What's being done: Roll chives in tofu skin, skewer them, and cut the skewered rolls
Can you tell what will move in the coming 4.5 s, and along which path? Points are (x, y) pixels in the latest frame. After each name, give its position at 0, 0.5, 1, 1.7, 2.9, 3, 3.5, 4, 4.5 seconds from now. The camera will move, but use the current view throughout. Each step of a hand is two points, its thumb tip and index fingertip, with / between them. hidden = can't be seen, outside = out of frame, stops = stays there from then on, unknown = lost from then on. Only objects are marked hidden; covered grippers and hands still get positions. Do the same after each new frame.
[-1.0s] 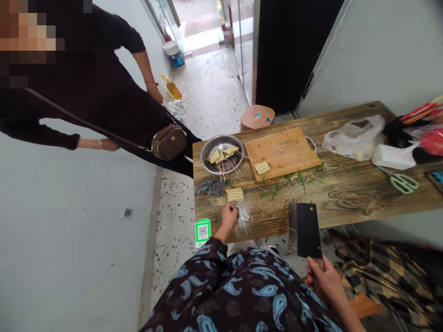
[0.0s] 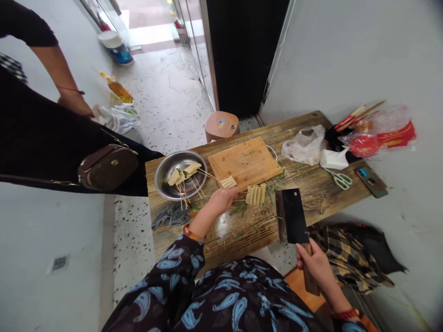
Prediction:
cleaver with wooden handle: (292, 218) (288, 171) (273, 164) (267, 163) (291, 151) (292, 154) (294, 154) (273, 161) (266, 161)
skewered tofu skin rolls: (256, 195) (253, 169) (255, 166) hidden (254, 170) (253, 170) (252, 161) (250, 167) (250, 167)
left hand: (235, 197)/(241, 195) (242, 159)/(244, 161) (263, 176)/(251, 165) unknown
right hand: (296, 245)/(299, 248) (298, 186)/(300, 190) (290, 176)/(286, 175) (284, 173)/(281, 173) (300, 167)/(302, 172) (302, 169)/(304, 175) (301, 171)/(305, 177) (284, 175)/(286, 180) (276, 176)/(277, 179)

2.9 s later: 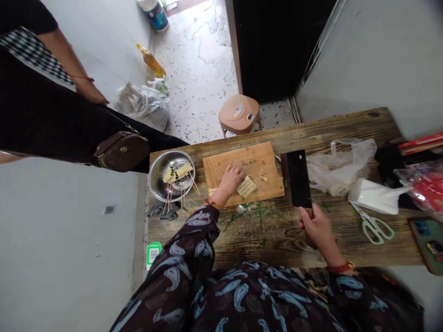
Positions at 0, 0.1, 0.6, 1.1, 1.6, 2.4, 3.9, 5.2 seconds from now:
cleaver with wooden handle: (297, 181) (297, 184) (300, 186) (267, 186) (256, 185) (251, 185) (276, 205) (246, 197)
skewered tofu skin rolls: (246, 187) (245, 187) (244, 179) (242, 183) (245, 183) (245, 184) (232, 190) (161, 185)
left hand: (242, 179)/(243, 179) (243, 178)/(243, 181) (241, 186)/(239, 190) (240, 197)/(237, 195) (249, 190)/(245, 175) (245, 188)/(245, 176) (236, 226)/(241, 228) (207, 177)/(209, 178)
right hand: (299, 209)/(302, 213) (301, 213)/(303, 218) (299, 213)/(303, 220) (274, 212)/(277, 215) (263, 209)/(266, 211) (258, 209)/(262, 210) (280, 231)/(284, 236) (254, 211)/(258, 213)

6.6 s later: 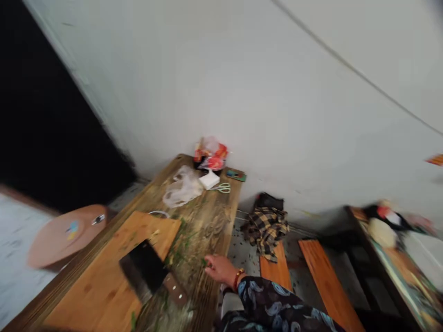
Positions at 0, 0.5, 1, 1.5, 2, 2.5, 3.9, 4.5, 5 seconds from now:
skewered tofu skin rolls: hidden (440, 313) (440, 313) (440, 313) (442, 312) (421, 302) (365, 304) (359, 295) (344, 273)

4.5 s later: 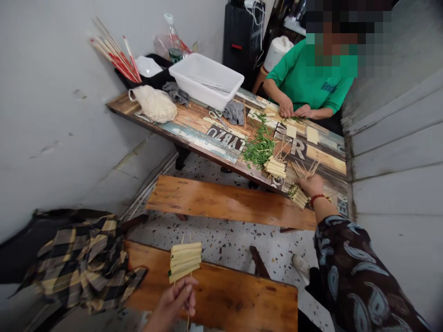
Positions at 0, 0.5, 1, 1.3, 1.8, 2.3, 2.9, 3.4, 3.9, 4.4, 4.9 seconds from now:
skewered tofu skin rolls: (185, 261) outside hidden hidden hidden hidden hidden hidden hidden hidden hidden
bunch of tofu roll skewers: (303, 208) (304, 234) hidden hidden hidden hidden hidden hidden hidden hidden hidden
left hand: (192, 286)/(197, 286) outside unknown

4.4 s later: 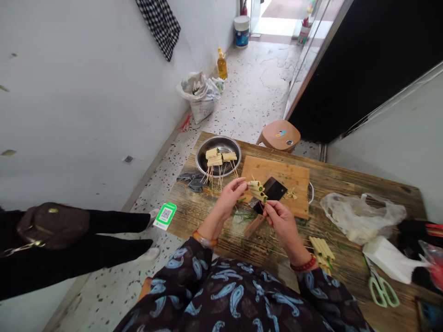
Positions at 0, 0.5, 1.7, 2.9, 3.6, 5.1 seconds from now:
cleaver with wooden handle: (272, 193) (272, 193) (272, 193) (271, 197) (282, 200) (274, 195)
skewered tofu skin rolls: (256, 191) (262, 199) (273, 200) (255, 186) (264, 190) (259, 189)
left hand: (248, 186)/(248, 181) (266, 189)/(263, 191) (271, 207)/(267, 189) (256, 183)/(252, 180) (267, 195)/(269, 184) (266, 205)/(265, 187)
right hand: (266, 204)/(263, 205) (275, 212)/(271, 216) (282, 197)/(277, 195) (269, 216)/(270, 216) (284, 221)/(285, 217) (275, 215)/(276, 207)

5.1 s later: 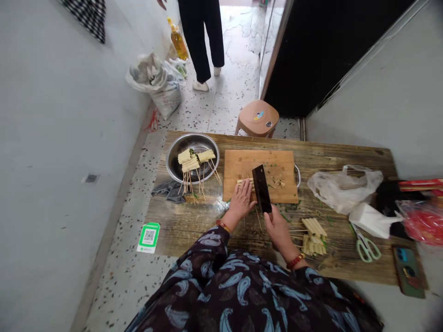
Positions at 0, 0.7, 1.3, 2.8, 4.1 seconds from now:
cleaver with wooden handle: (262, 189) (260, 188) (262, 189) (290, 196) (273, 199)
left hand: (256, 203)/(252, 184) (255, 203)/(251, 184) (257, 203)/(252, 183) (250, 196)/(260, 192) (246, 193)/(244, 182)
right hand: (266, 214)/(266, 204) (265, 212)/(264, 204) (267, 215)/(265, 206) (291, 222)/(289, 218) (280, 225)/(277, 216)

